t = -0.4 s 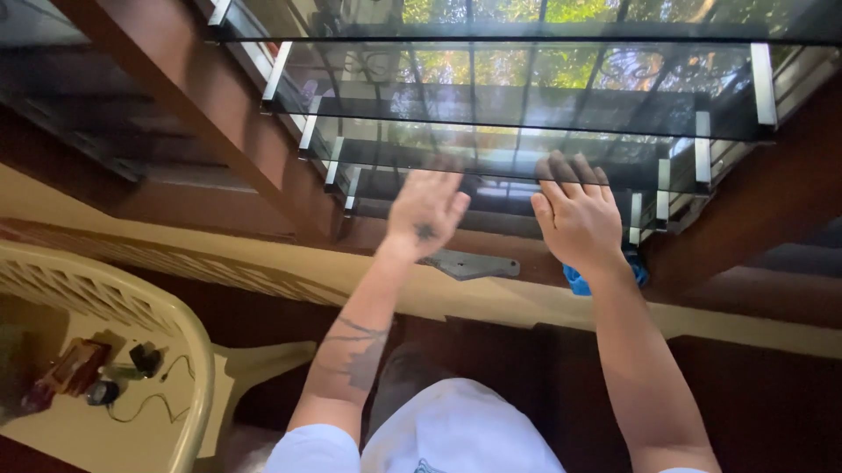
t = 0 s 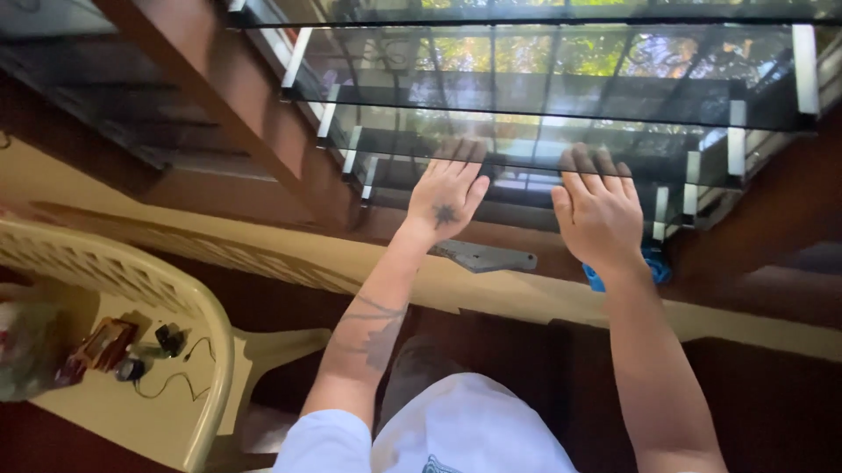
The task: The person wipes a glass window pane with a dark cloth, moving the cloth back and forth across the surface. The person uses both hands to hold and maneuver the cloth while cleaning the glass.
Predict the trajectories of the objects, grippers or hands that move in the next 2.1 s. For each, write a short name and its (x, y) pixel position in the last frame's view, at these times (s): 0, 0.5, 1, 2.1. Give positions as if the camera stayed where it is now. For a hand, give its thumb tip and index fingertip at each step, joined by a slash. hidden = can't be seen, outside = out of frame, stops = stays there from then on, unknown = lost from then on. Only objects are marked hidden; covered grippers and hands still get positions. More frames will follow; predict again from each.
dark cloth: (467, 171) (402, 159) (395, 156) (444, 181)
left hand: (489, 181)/(486, 149) (431, 159)/(424, 134) (410, 162)/(406, 156) (446, 204)/(451, 159)
right hand: (555, 191)/(565, 160) (558, 209)/(559, 167) (570, 214)/(563, 174) (581, 258)/(588, 237)

